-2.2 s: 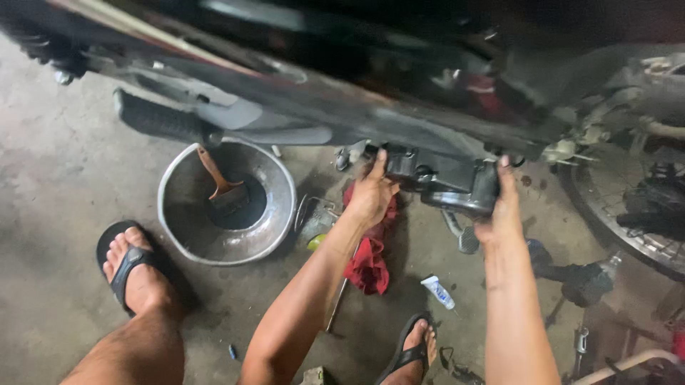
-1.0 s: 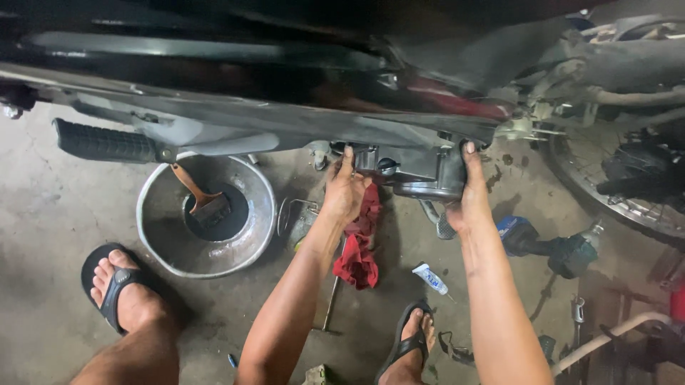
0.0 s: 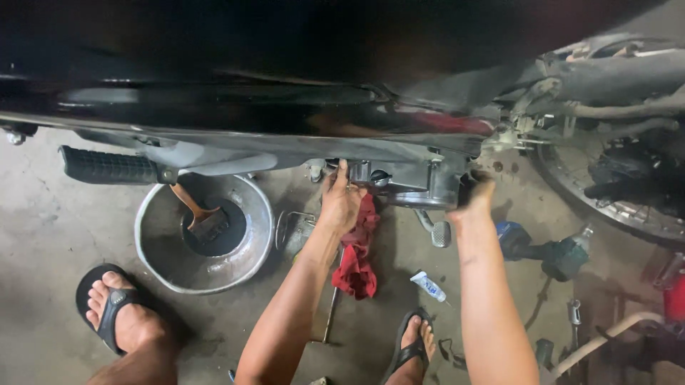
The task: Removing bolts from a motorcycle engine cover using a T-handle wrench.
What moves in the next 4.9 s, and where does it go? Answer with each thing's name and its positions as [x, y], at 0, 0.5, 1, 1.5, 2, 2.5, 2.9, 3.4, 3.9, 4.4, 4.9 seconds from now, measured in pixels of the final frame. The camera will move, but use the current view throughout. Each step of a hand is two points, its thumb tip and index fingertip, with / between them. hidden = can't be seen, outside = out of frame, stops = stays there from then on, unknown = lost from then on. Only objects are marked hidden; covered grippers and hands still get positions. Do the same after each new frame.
dark grey engine cover: [410, 183] [418, 182] [419, 178] [410, 182] [419, 196] [418, 218] stops
dark red rag: [365, 217] [365, 217] [365, 217] [365, 217] [365, 217] [365, 217] [365, 217] [344, 225] [351, 237] [416, 265] [416, 265]
bright red rag: [354, 274] [354, 274] [354, 274] [354, 274] [354, 274] [354, 274] [345, 281] [355, 293] stops
left hand: [342, 166]/[347, 171] [347, 163]/[351, 170] [348, 159]/[352, 166] [351, 159]/[356, 162] [351, 157]/[359, 159] [326, 178]/[331, 181] [316, 210]/[315, 207] [304, 230]/[311, 226] [312, 245]/[307, 241] [314, 248]/[308, 245] [317, 258]/[313, 256]
right hand: [511, 171]/[496, 178] [525, 213]/[510, 212] [521, 210]/[505, 202] [507, 199]/[499, 188] [518, 211]/[519, 201] [426, 245]/[419, 243] [345, 269]/[353, 255] [338, 243]/[344, 216] [338, 251]/[343, 237] [368, 248]/[371, 244] [336, 269]/[341, 265]

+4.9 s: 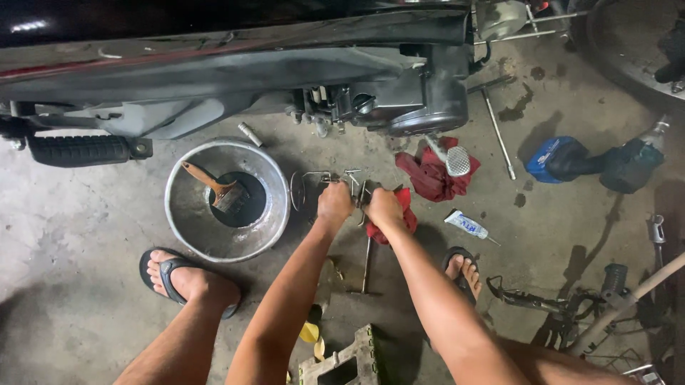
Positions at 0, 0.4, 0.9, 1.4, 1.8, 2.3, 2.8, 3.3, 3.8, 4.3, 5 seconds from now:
bunch of long silver bolts: [352, 179] [348, 175] [343, 172] [338, 169] [312, 131] [310, 100] [312, 99] [326, 90] [336, 138] [336, 142] [298, 111]
long silver bolt: hidden hidden hidden [369, 176] [372, 177] [372, 180] [372, 180] [372, 179] [357, 158] [356, 148] [352, 147]
left hand: [346, 199]/[343, 199] [340, 179]/[344, 187] [342, 213]/[338, 211] [343, 175]/[344, 172] [332, 117]/[321, 114] [329, 89]/[319, 87] [330, 91]/[324, 90] [332, 91]/[333, 90] [354, 137]/[352, 134] [353, 149]/[346, 139] [324, 97]/[311, 95]
right hand: [369, 208]/[374, 204] [367, 189]/[369, 176] [360, 186]/[367, 170] [368, 184]/[370, 179] [371, 185]/[376, 181] [370, 186]/[375, 184] [371, 188]/[375, 184] [371, 186]/[374, 184] [355, 161]/[357, 154] [356, 155]/[360, 148] [351, 154]/[355, 151]

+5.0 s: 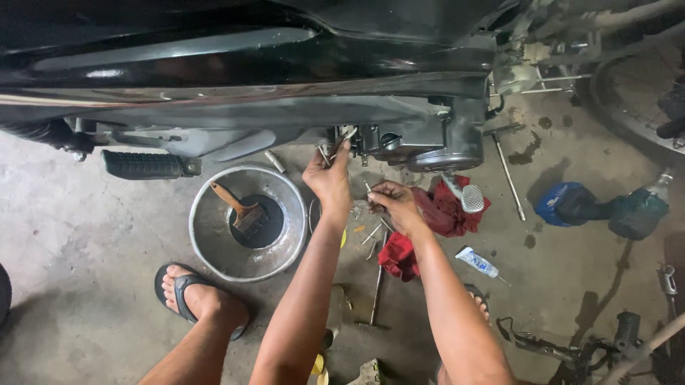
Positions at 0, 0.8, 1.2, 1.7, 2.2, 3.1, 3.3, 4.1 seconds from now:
bunch of long silver bolts: [325, 155] [333, 154] [336, 148] [325, 178] [320, 178] [321, 179] [330, 181] [311, 188]
long silver bolt: [368, 188] [367, 184] [364, 174] [365, 163] [370, 164] hidden hidden hidden
left hand: [349, 144]/[338, 142] [355, 140]/[347, 145] [351, 131]/[348, 153] [312, 166]/[334, 177] [311, 165]/[331, 172] [305, 167]/[323, 175] [316, 167]/[334, 176] [293, 173]/[311, 183]
right hand: [368, 194]/[371, 192] [366, 189]/[369, 186] [368, 178]/[369, 173] [365, 172]/[359, 161] [373, 161]/[377, 159] [361, 167]/[359, 182] [341, 193]/[344, 185] [381, 156]/[384, 154]

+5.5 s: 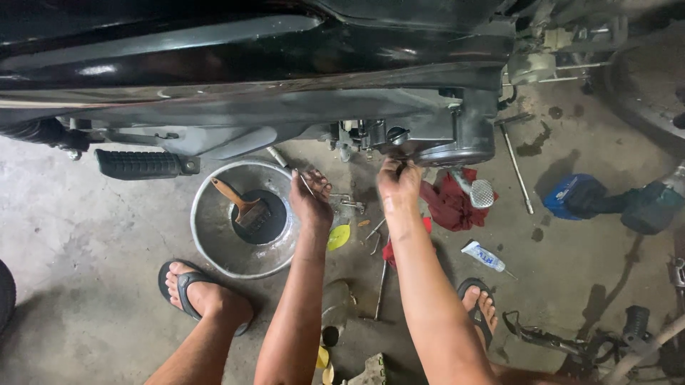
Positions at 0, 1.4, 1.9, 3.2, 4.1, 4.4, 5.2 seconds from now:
bunch of long silver bolts: [306, 185] hidden hidden [360, 171] [359, 173] [357, 175] hidden
left hand: [290, 171]/[307, 179] [351, 206]/[356, 206] [356, 205]/[355, 201] [374, 168]/[374, 171] [372, 170]/[373, 172] [371, 172]/[372, 174] [377, 218]/[377, 217]
right hand: [408, 154]/[410, 153] [408, 155]/[420, 151] [373, 187]/[373, 184] [454, 165]/[457, 155] [451, 146]/[450, 151] [452, 145]/[450, 151] [443, 134]/[437, 143]

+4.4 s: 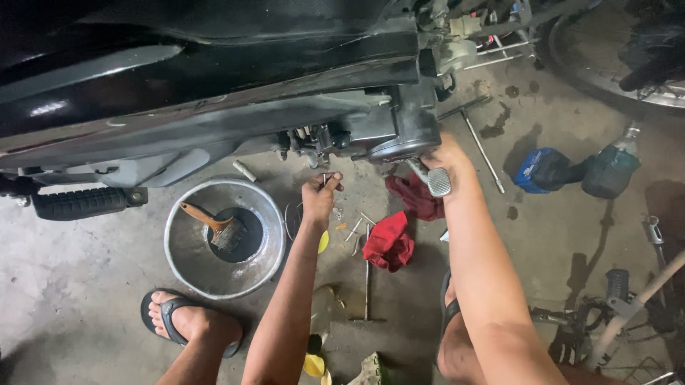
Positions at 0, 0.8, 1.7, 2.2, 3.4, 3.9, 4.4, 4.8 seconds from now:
bright red rag: [389, 242] [389, 242] [384, 255] [408, 270] stops
long silver bolt: hidden hidden hidden hidden [460, 67] [459, 64] [453, 78] [448, 89]
small wire clip with white sleeve: hidden [356, 239] [357, 237] [364, 215] [378, 192] [372, 191] stops
left hand: [337, 174]/[339, 176] [354, 218]/[354, 217] [349, 235]/[346, 231] [359, 225]/[358, 221] [372, 208]/[370, 198] [368, 208]/[366, 198] [367, 208]/[364, 199] [368, 201]/[369, 192]
right hand: [418, 137]/[418, 143] [409, 127]/[405, 136] [372, 245]/[378, 231] [374, 214]/[376, 211] [449, 82]/[450, 80] [452, 75]/[457, 80] [454, 57]/[478, 29] [442, 106]/[464, 81]

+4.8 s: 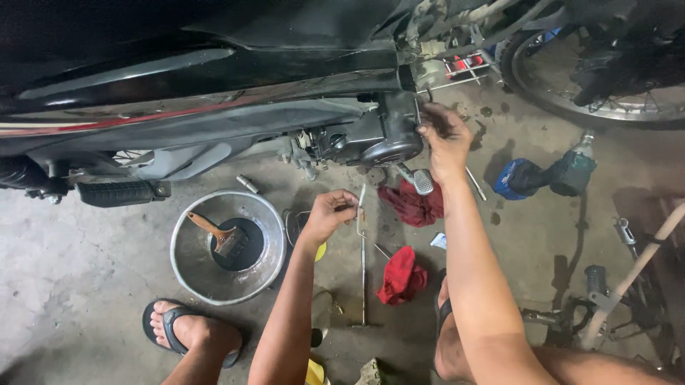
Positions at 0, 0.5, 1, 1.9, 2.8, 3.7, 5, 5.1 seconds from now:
bent wire guard bracket: [294, 226] [294, 226] [294, 226] [291, 231] [309, 242] [418, 223] [403, 187] [404, 187]
small wire clip with white sleeve: [361, 205] [355, 198] [365, 188] [284, 187] [292, 166] [365, 186] [362, 173] [364, 170]
left hand: [357, 212]/[357, 205] [363, 203]/[359, 195] [364, 203]/[360, 191] [291, 202]/[282, 193] [298, 184]/[302, 176] [399, 205]/[385, 183] [384, 177]/[378, 162] [384, 172]/[378, 157]
right hand: [414, 125]/[429, 105] [410, 111]/[417, 109] [422, 130]/[421, 136] [313, 220]/[313, 211] [336, 238]/[341, 227] [414, 200]/[412, 196] [434, 183]/[436, 177] [437, 180]/[439, 174]

